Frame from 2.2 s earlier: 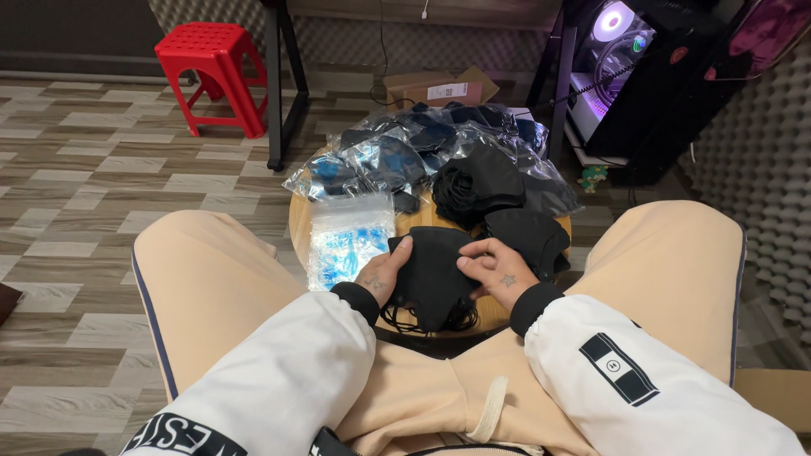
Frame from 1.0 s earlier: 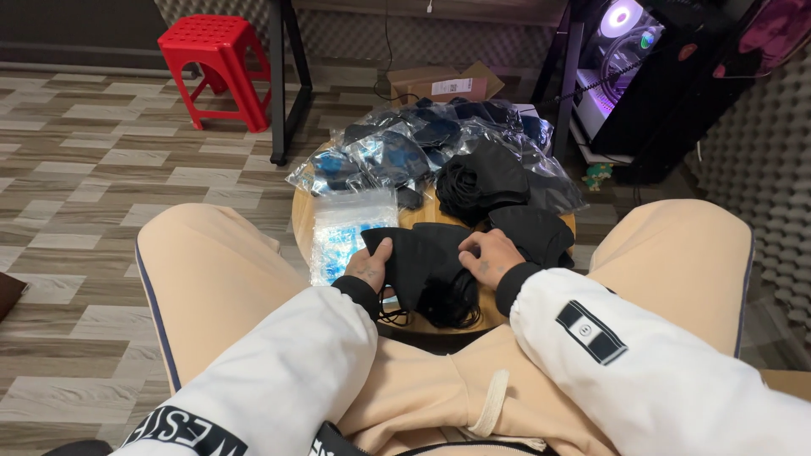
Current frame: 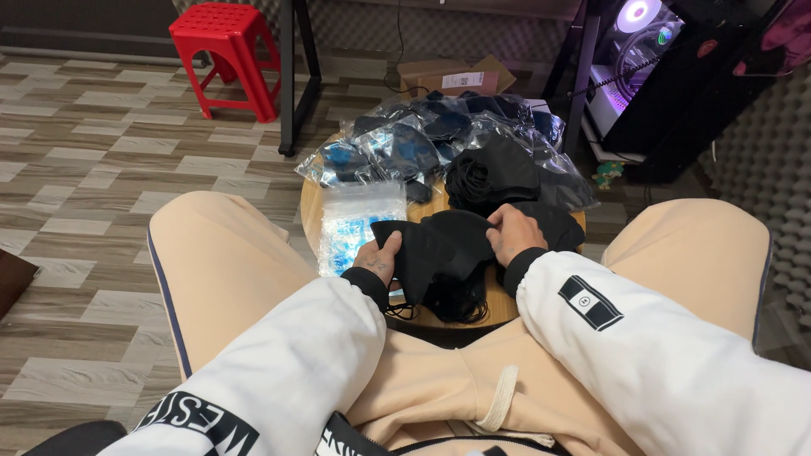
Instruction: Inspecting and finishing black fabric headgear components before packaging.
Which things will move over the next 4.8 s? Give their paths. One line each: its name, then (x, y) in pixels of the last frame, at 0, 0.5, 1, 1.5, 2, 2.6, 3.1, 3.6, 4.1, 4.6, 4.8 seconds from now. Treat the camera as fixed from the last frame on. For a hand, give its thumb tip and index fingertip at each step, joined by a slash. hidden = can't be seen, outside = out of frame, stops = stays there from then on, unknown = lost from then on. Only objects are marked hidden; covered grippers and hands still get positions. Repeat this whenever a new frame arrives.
stack of black fabric masks: (409, 258) (402, 252) (424, 265) (432, 262) (434, 263) (412, 263) (415, 264) (415, 263) (403, 260) (419, 268) (428, 267)
black fabric mask: (459, 241) (488, 235) (436, 252) hidden hidden hidden hidden hidden hidden hidden hidden
black fabric mask: hidden hidden hidden hidden hidden hidden (456, 244) (460, 244) (485, 231) (434, 259) (437, 257)
left hand: (400, 229)/(390, 239) (386, 224)/(379, 232) (414, 226)/(411, 236) (416, 203)/(406, 231) (398, 205)/(423, 205) (400, 233)/(389, 243) (405, 235)/(393, 246) (407, 235)/(395, 246) (388, 230)/(377, 240) (408, 231)/(396, 239) (417, 233)/(411, 240)
right hand: (491, 234)/(491, 225) (521, 219)/(519, 217) (465, 241)/(469, 240) (461, 240)/(467, 235) (458, 238)/(451, 249) (468, 247)/(470, 250) (469, 263)/(472, 260) (493, 243)/(495, 232) (518, 225)/(518, 220) (465, 249)/(469, 246) (465, 245)/(470, 243)

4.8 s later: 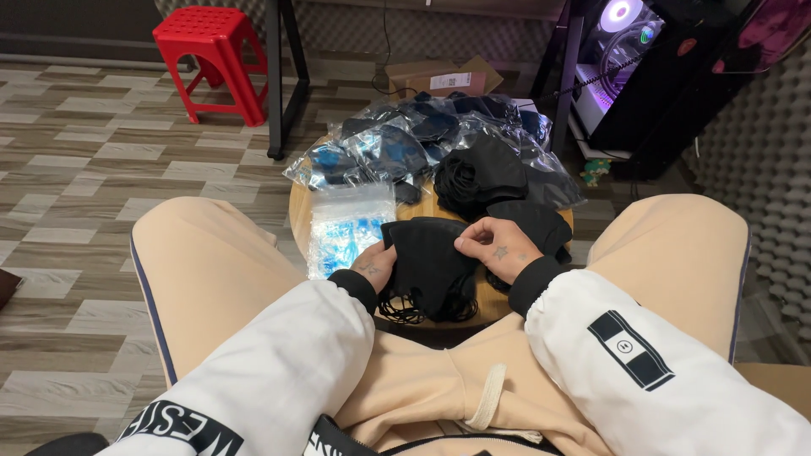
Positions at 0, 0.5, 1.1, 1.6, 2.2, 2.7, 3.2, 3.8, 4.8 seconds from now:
stack of black fabric masks: (422, 267) (428, 263) (428, 261) (404, 260) (405, 260) (390, 250) (418, 266) (428, 266) (406, 263)
black fabric mask: hidden hidden hidden (448, 245) (452, 247) (478, 241) (428, 256) hidden hidden
left hand: (411, 234)/(405, 240) (416, 214)/(408, 232) (401, 207)/(408, 217) (386, 231)/(381, 243) (391, 232)/(384, 243) (373, 225)/(364, 235) (403, 232)/(399, 237) (414, 220)/(407, 238) (398, 235)/(389, 244)
right hand: (459, 244)/(464, 242) (453, 241)/(457, 236) (452, 237)/(445, 243) (468, 254)/(470, 252) (477, 249)/(478, 242) (508, 228)/(504, 223) (457, 243)/(459, 238) (454, 238)/(459, 233) (457, 239)/(460, 242)

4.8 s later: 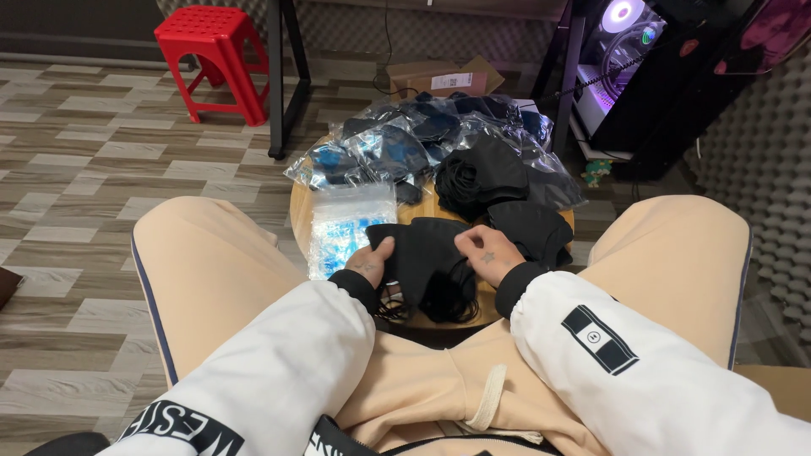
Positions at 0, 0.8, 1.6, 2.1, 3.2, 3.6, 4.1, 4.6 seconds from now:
stack of black fabric masks: (405, 263) (407, 259) (395, 253) (423, 267) (427, 266) (405, 265) (408, 264) (404, 257)
black fabric mask: hidden (446, 240) (444, 255) (435, 258) hidden hidden hidden hidden
left hand: (398, 235)/(389, 244) (395, 229)/(383, 238) (395, 227)/(385, 236) (408, 228)/(411, 243) (412, 224)/(411, 241) (394, 237)/(384, 247) (400, 233)/(389, 243) (389, 231)/(380, 240)
right hand: (457, 239)/(459, 243) (457, 254)/(471, 243) (479, 243)/(475, 233) (464, 245)/(471, 242) (449, 242)/(448, 245) (458, 255)/(461, 251) (456, 263)/(461, 254) (478, 234)/(476, 224)

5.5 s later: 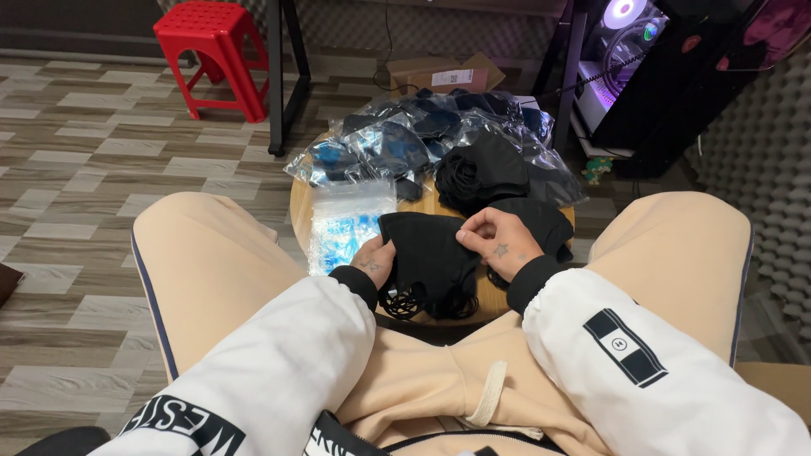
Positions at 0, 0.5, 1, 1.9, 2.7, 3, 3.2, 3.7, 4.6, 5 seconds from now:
stack of black fabric masks: (418, 262) (427, 264) (430, 263) (407, 258) (411, 253) (412, 254) (406, 252) (399, 247) (428, 264) (432, 260)
left hand: (405, 226)/(400, 233) (410, 208)/(401, 236) (390, 210)/(406, 201) (396, 234)/(388, 237) (410, 230)/(396, 232) (406, 231)/(395, 234) (399, 230)/(388, 233) (396, 224)/(381, 224) (408, 217)/(400, 233) (390, 208)/(404, 202)
right hand: (462, 235)/(465, 233) (462, 244)/(468, 241) (457, 241)/(452, 247) (460, 241)/(463, 241) (462, 254)/(466, 246) (475, 242)/(477, 232) (481, 237)/(479, 227) (476, 237)/(471, 228) (456, 242)/(463, 236) (457, 237)/(452, 245)

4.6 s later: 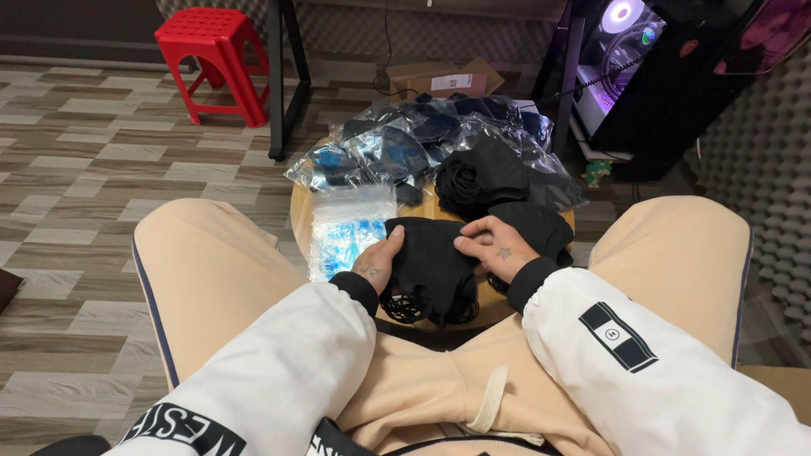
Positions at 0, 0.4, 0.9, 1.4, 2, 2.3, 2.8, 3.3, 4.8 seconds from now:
stack of black fabric masks: (428, 265) (432, 261) (431, 264) (404, 259) (405, 258) (404, 257) (404, 255) (412, 265) (433, 261)
black fabric mask: hidden hidden hidden hidden (450, 242) (450, 242) (473, 228) (427, 249) hidden
left hand: (408, 218)/(401, 235) (390, 209)/(404, 203) (413, 224)/(413, 233) (388, 231)/(376, 237) (390, 232)/(371, 236) (390, 232)/(371, 237) (395, 229)/(376, 233) (405, 226)/(394, 224) (392, 206)/(410, 200)
right hand: (456, 243)/(463, 238) (457, 238)/(452, 246) (456, 233)/(452, 244) (461, 251)/(458, 241) (458, 271)/(459, 260) (460, 268)/(462, 258) (505, 219)/(502, 206) (465, 240)/(462, 231) (459, 234)/(451, 243)

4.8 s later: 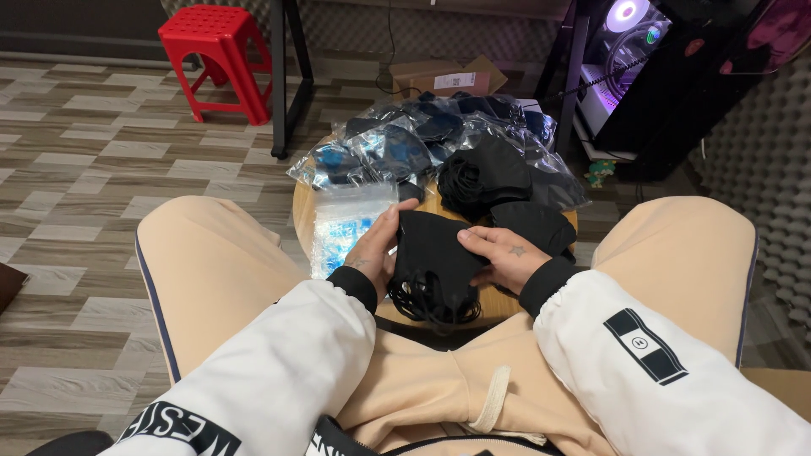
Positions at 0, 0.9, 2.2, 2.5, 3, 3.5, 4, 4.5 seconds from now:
stack of black fabric masks: (435, 261) (445, 263) (450, 257) (452, 256) (441, 260) (408, 259) (400, 250) (399, 250)
left hand: (394, 205)/(413, 200) (433, 252)/(428, 246) (429, 249)/(425, 262) (424, 261)/(415, 271) (435, 227)/(415, 233) (403, 246)/(385, 242) (396, 238)/(369, 231) (402, 240)/(375, 230)
right hand: (461, 234)/(452, 243) (468, 229)/(468, 236) (477, 225)/(480, 232) (475, 224)/(477, 231) (461, 224)/(460, 229) (474, 243)/(474, 244) (461, 280)/(468, 267) (484, 244)/(484, 235)

